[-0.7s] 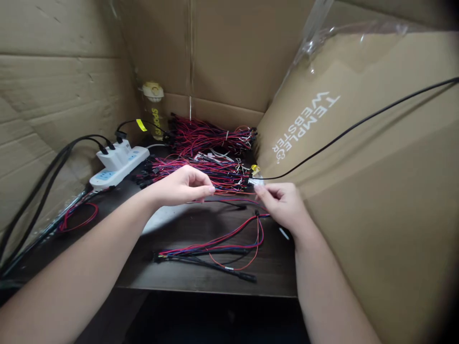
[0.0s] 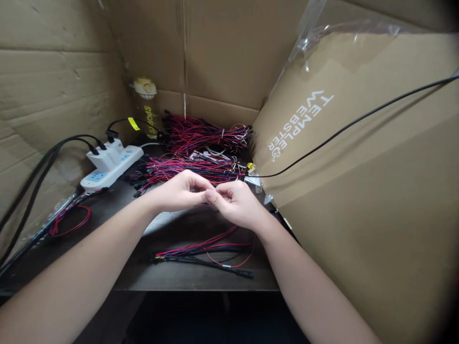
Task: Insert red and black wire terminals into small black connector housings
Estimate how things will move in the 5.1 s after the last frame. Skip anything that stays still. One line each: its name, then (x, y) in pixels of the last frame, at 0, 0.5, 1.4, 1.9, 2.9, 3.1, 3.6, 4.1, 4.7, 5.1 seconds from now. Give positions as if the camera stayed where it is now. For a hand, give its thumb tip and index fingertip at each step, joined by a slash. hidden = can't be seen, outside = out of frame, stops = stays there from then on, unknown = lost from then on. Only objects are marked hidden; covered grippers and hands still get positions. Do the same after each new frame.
red, black and orange wire harness: (215, 199) (218, 198) (228, 204) (227, 207) (226, 217) (227, 216) (226, 213) stops
left hand: (218, 201)/(216, 203) (202, 197)/(210, 192) (219, 204)/(224, 206) (221, 205)/(229, 206) (222, 213)/(222, 216) (223, 211)/(221, 216) (220, 207)/(220, 206) (223, 212)/(222, 210) (222, 212)/(225, 207) (224, 212)/(228, 206)
right hand: (201, 195)/(221, 209) (224, 184)/(223, 194) (243, 177)/(241, 185) (231, 199)/(229, 206) (228, 211)/(229, 216) (228, 212)/(228, 217) (229, 210)/(229, 215) (228, 208)/(229, 212) (227, 204)/(228, 208) (230, 204)/(229, 208)

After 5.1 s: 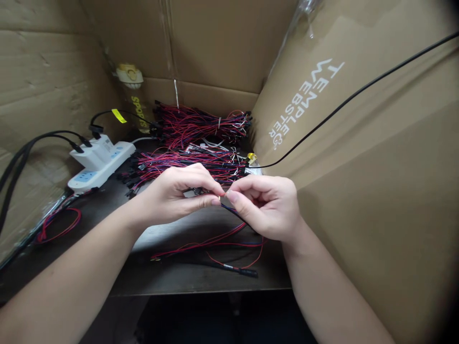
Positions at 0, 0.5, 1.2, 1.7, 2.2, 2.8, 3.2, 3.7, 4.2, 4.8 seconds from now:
red, black and orange wire harness: (224, 204) (222, 204) (221, 207) (215, 205) (217, 205) (220, 204) (219, 208) (218, 214) (215, 217) (213, 213)
left hand: (221, 206)/(226, 199) (219, 206)/(223, 205) (219, 203)/(218, 204) (217, 196)/(213, 205) (217, 194)/(213, 202) (216, 198)/(219, 197) (218, 198)/(219, 199) (215, 200)/(212, 206) (215, 202)/(210, 207) (212, 197)/(209, 202)
right hand: (227, 196)/(227, 201) (228, 207)/(225, 211) (228, 212)/(227, 220) (222, 207)/(219, 211) (228, 203)/(228, 204) (231, 201)/(231, 206) (231, 202)/(233, 206) (229, 204)/(230, 207) (227, 205)/(226, 205) (222, 201)/(216, 199)

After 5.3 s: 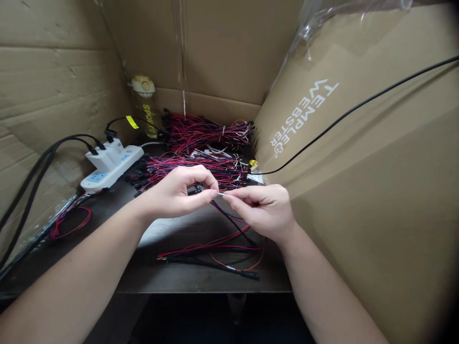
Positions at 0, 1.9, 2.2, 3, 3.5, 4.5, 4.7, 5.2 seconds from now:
red, black and orange wire harness: (221, 208) (202, 109) (189, 138) (202, 164) hidden hidden hidden hidden
red, black and orange wire harness: (215, 244) (215, 244) (215, 244) (215, 244) (215, 244) (230, 207) (241, 197) (240, 185)
red, black and purple wire harness: (212, 250) (212, 250) (212, 250) (212, 250) (212, 250) (214, 212) (219, 219) (219, 219)
left hand: (217, 192)/(215, 196) (174, 144)/(164, 161) unknown
right hand: (227, 197)/(222, 197) (257, 30)/(236, 67) (229, 120)/(230, 124) (249, 164)/(256, 157) (269, 225)/(263, 208) (291, 204)/(288, 202) (297, 160)/(304, 160) (293, 145)/(292, 154)

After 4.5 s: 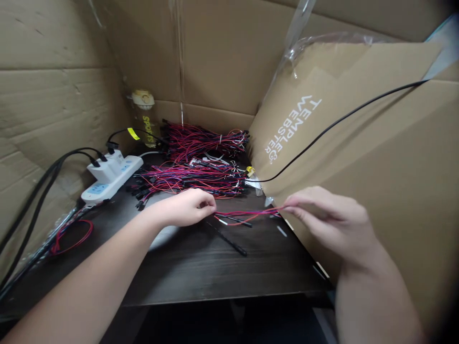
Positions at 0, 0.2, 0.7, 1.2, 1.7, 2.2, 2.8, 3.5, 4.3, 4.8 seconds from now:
red, black and orange wire harness: (233, 214) (243, 204) (242, 193) (238, 192) (225, 202) (223, 204) (220, 199) (222, 194) (221, 194) (218, 204)
red, black and purple wire harness: (217, 220) (229, 226) stops
left hand: (216, 210)/(211, 216) (216, 204)/(212, 213) (221, 219)/(220, 219) (213, 210)/(207, 218) (222, 206)/(222, 209) (217, 218)/(215, 214) (216, 204)/(211, 203) (223, 204)/(218, 201) (226, 201)/(222, 211) (228, 198)/(224, 198)
right hand: (289, 209)/(286, 207) (292, 170)/(298, 170) (288, 157)/(287, 164) (291, 156)/(290, 165) (262, 170)/(265, 177) (257, 173)/(259, 175) (252, 177)/(255, 182) (277, 167)/(261, 167) (243, 179)/(235, 175) (219, 206)/(217, 198)

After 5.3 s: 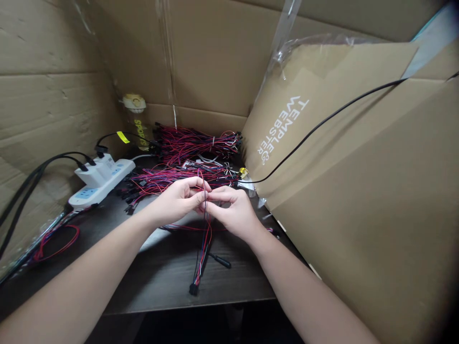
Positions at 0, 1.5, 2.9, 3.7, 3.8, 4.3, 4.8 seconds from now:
red, black and orange wire harness: (207, 215) (206, 219) (200, 221) (212, 226) (214, 224) (200, 225) (182, 211)
left hand: (214, 195)/(209, 194) (207, 220)/(215, 218) (207, 193)/(209, 189) (220, 206)/(219, 212) (221, 211)/(221, 218) (211, 191)/(206, 205) (186, 172)/(183, 180)
right hand: (202, 204)/(197, 201) (214, 183)/(214, 192) (198, 203)/(208, 205) (226, 171)/(228, 179) (230, 167)/(232, 174) (208, 186)/(209, 195) (177, 234)/(187, 232)

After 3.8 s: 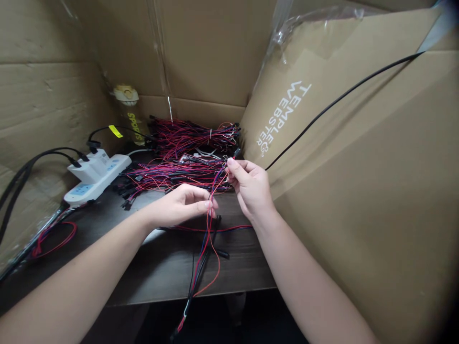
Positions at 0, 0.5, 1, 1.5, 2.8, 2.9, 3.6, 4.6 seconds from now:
red, black and orange wire harness: (210, 218) (195, 219) (177, 205) (168, 206) (216, 194) (217, 192) (230, 194) (227, 198)
left hand: (217, 205)/(217, 211) (206, 184)/(202, 199) (181, 165)/(178, 174) (170, 160)/(170, 163) (199, 212)/(204, 207) (200, 208)/(206, 203) (191, 176)/(204, 176) (195, 178)/(213, 180)
right hand: (226, 159)/(228, 167) (202, 179)/(205, 189) (171, 229)/(182, 226) (196, 196)/(203, 202) (283, 145)/(276, 157) (288, 145)/(280, 158) (260, 175)/(261, 182) (290, 138)/(286, 148)

